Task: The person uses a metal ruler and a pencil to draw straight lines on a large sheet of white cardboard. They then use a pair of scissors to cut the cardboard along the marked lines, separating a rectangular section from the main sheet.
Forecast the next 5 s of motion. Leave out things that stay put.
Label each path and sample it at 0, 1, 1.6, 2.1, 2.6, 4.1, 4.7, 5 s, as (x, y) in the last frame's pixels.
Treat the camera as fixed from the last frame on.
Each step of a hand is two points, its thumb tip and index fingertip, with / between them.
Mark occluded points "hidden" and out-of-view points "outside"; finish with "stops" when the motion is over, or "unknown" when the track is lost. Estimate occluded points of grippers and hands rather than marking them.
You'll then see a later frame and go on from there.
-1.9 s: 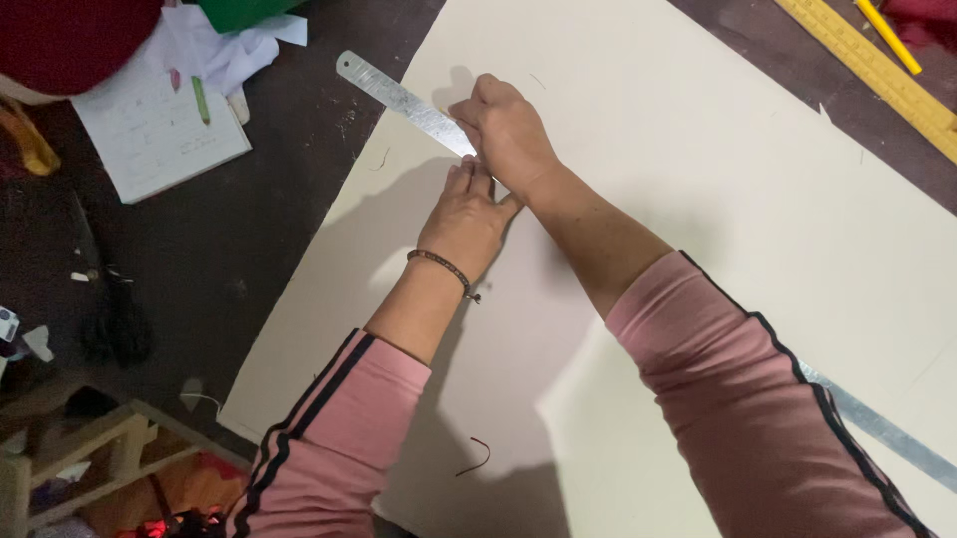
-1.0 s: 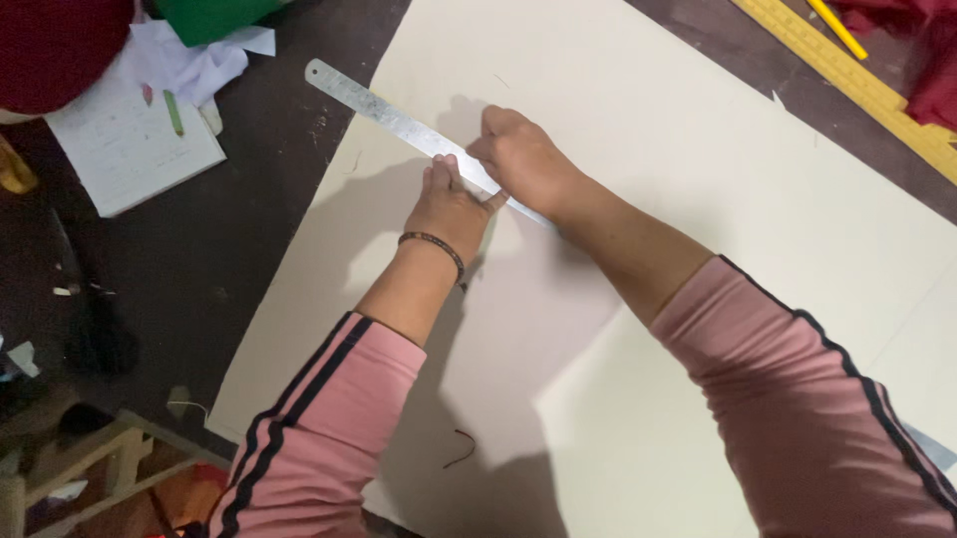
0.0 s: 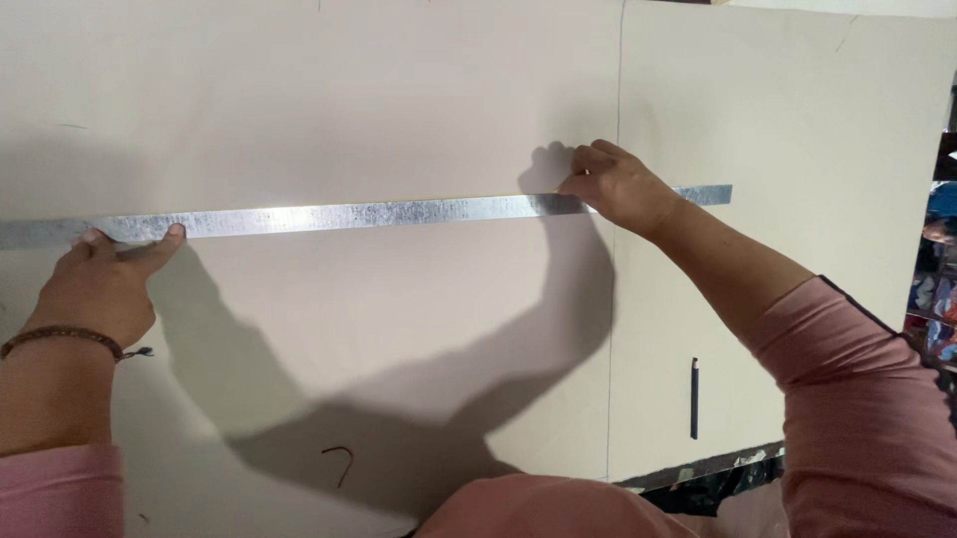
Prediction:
long metal ruler: (351, 215) (358, 190) (383, 222) (514, 240) (502, 232) (491, 253) (495, 250) (494, 242)
yellow pencil: hidden hidden (636, 223) (727, 309) (723, 300) (728, 329) (730, 331) (734, 323)
left hand: (115, 289)/(175, 228) (105, 260)/(164, 195) (162, 304)/(194, 249) (314, 265)/(349, 213) (300, 272)/(348, 201) (291, 263)/(314, 213) (293, 255)/(315, 207) (285, 253)/(322, 204)
right hand: (584, 179)/(561, 192) (667, 154)/(642, 173) (647, 229)/(637, 216) (732, 319)/(741, 288) (732, 308)/(749, 276) (731, 339)/(733, 314) (735, 343)/(740, 314) (739, 335)/(738, 313)

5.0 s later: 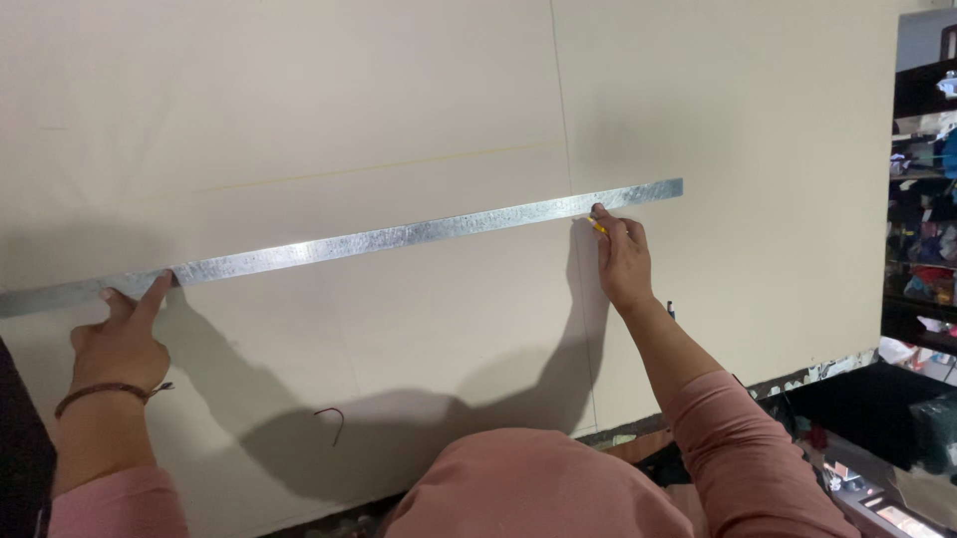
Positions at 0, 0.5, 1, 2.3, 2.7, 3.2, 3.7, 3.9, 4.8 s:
long metal ruler: (351, 244) (301, 235) (283, 241) (290, 244) (301, 256) (327, 252) (329, 251) (325, 250) (328, 302)
yellow pencil: (598, 227) (290, 219) (82, 257) hidden hidden hidden hidden (578, 199) (575, 264)
left hand: (132, 343)/(158, 278) (146, 317)/(160, 265) (148, 321)/(162, 270) (150, 319)/(172, 263) (132, 343)/(165, 282) (132, 349)/(163, 282) (134, 348)/(163, 282) (126, 355)/(155, 280) (163, 414)/(173, 341)
right hand: (607, 236)/(598, 217) (299, 222)/(277, 217) (115, 263)/(102, 260) (259, 236)/(271, 222) (473, 215)/(461, 220) (572, 195)/(547, 201) (598, 196)/(577, 198) (588, 203)/(583, 195) (583, 270)/(578, 251)

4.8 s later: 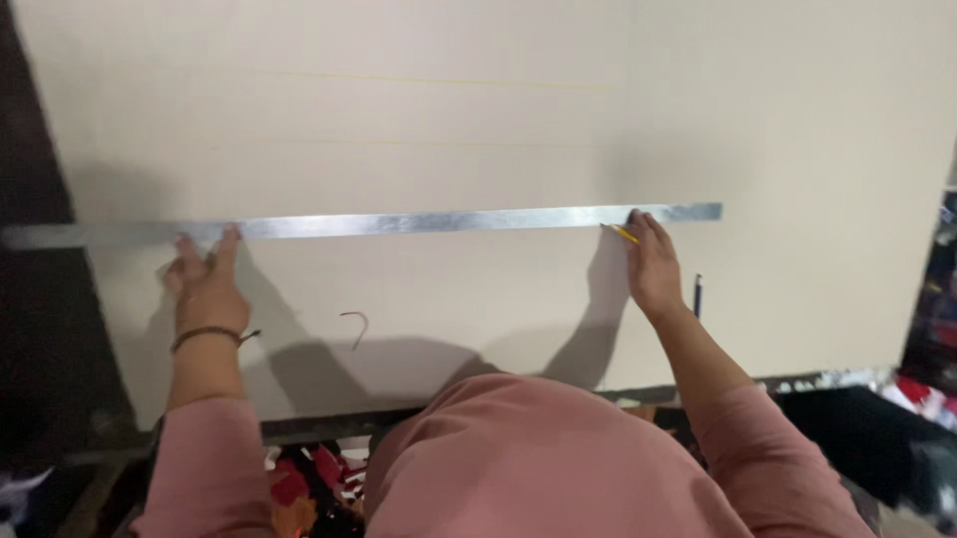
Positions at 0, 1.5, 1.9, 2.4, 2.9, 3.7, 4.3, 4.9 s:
long metal ruler: (381, 224) (393, 214) (393, 214) (379, 212) (401, 209) (393, 208) (346, 208) (307, 212)
yellow pencil: (624, 235) (626, 234) (625, 233) (628, 235) (631, 231) (639, 224) (267, 197) hidden
left hand: (215, 298)/(233, 232) (201, 305)/(231, 211) (191, 297)/(230, 213) (206, 281)/(236, 211) (210, 284)/(239, 213) (206, 281)/(242, 211) (217, 258)/(234, 208) (230, 256)/(234, 212)
right hand: (631, 241)/(629, 223) (633, 243)/(635, 216) (638, 243)/(636, 213) (639, 244)/(642, 214) (638, 240)/(643, 210) (644, 234)/(652, 205) (284, 198)/(275, 196) (224, 196)/(226, 198)

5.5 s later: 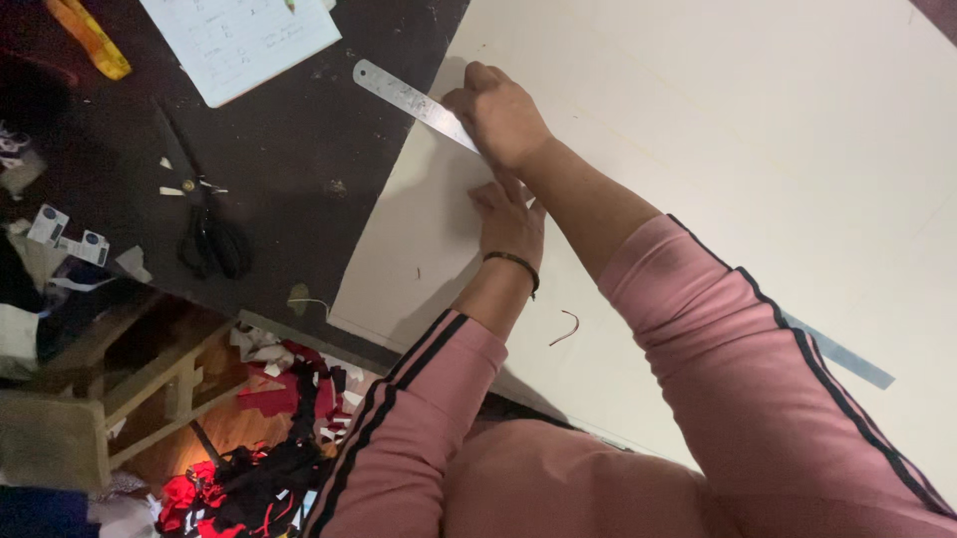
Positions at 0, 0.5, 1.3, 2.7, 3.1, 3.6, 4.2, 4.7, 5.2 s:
long metal ruler: (606, 227) (632, 231) (657, 248) (631, 286) (638, 297) (634, 296) (633, 297) (640, 301) (652, 305)
yellow pencil: hidden hidden hidden (780, 392) (791, 398) (789, 405) stops
left hand: (515, 226)/(530, 198) (526, 217)/(554, 188) (522, 227)/(561, 183) (499, 279)/(526, 234) (483, 276)/(496, 224) (472, 270)/(490, 225) (475, 271)/(489, 222) (480, 267)/(490, 227) (500, 278)/(505, 231)
right hand: (462, 105)/(450, 113) (644, 224)/(635, 220) (864, 354)/(839, 338) (781, 402)/(788, 391) (790, 408)/(796, 400) (792, 415)/(798, 394) (789, 416)/(797, 397) (795, 423)/(810, 403) (794, 422)/(810, 399)

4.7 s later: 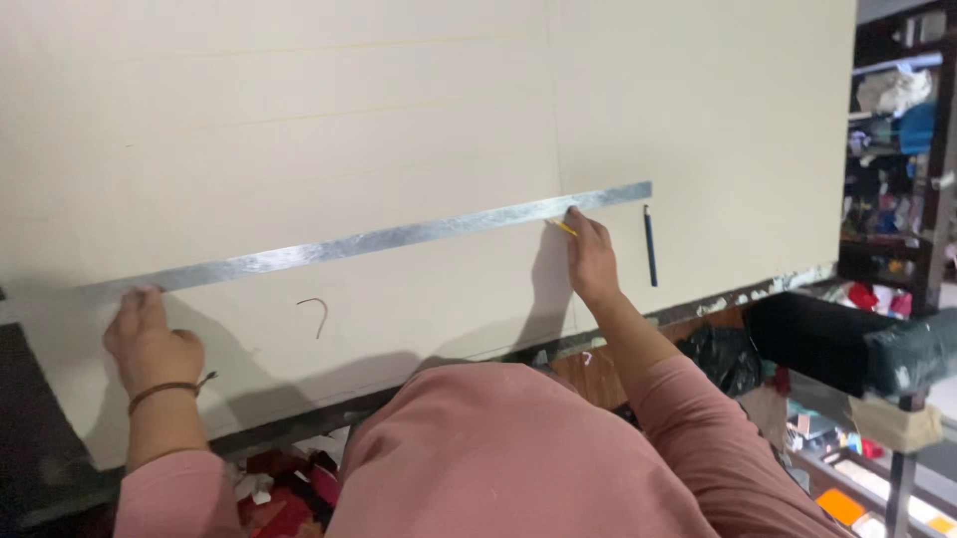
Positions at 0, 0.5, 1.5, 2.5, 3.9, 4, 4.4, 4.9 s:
long metal ruler: (336, 248) (340, 245) (341, 244) (299, 249) (242, 252) (246, 251) (251, 264) (304, 246)
yellow pencil: (564, 227) (564, 226) (563, 223) (328, 243) (37, 288) (15, 291) (216, 255) (418, 210)
left hand: (166, 332)/(154, 291) (168, 332)/(147, 289) (178, 341)/(151, 291) (165, 325)/(174, 279) (189, 316)/(170, 273) (190, 314)/(174, 275) (166, 310)/(177, 275) (178, 315)/(189, 273)
right hand: (572, 237)/(573, 210) (573, 235)/(571, 206) (570, 231)/(571, 224) (339, 248)/(335, 246) (12, 292)/(19, 293) (47, 290)/(46, 288) (231, 262)/(238, 261) (434, 210)/(444, 215)

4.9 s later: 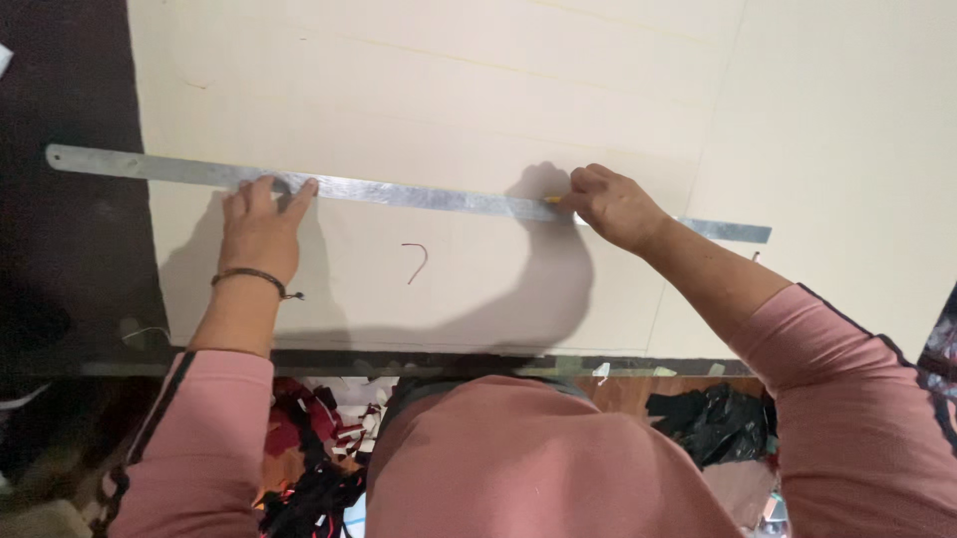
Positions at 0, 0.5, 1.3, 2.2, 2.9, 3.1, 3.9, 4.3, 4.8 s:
long metal ruler: (419, 197) (435, 199) (448, 200) (441, 275) (448, 270) stops
yellow pencil: (555, 199) (657, 212) (711, 217) (650, 292) (664, 301) (663, 300) (668, 299) (666, 295) (660, 294)
left hand: (287, 226)/(308, 189) (269, 230)/(311, 192) (271, 234)/(309, 185) (269, 327)/(249, 279) (269, 328)/(267, 258) (268, 329)/(267, 254) (291, 314)/(280, 255) (287, 316)/(286, 251) (257, 342)/(281, 251)
right hand: (572, 203)/(579, 212) (691, 213)/(668, 211) (727, 225)/(723, 218) (657, 303)/(660, 288) (673, 311)/(680, 289) (674, 310)/(678, 291) (673, 308)/(683, 283) (673, 302)/(679, 278) (671, 304)/(667, 289)

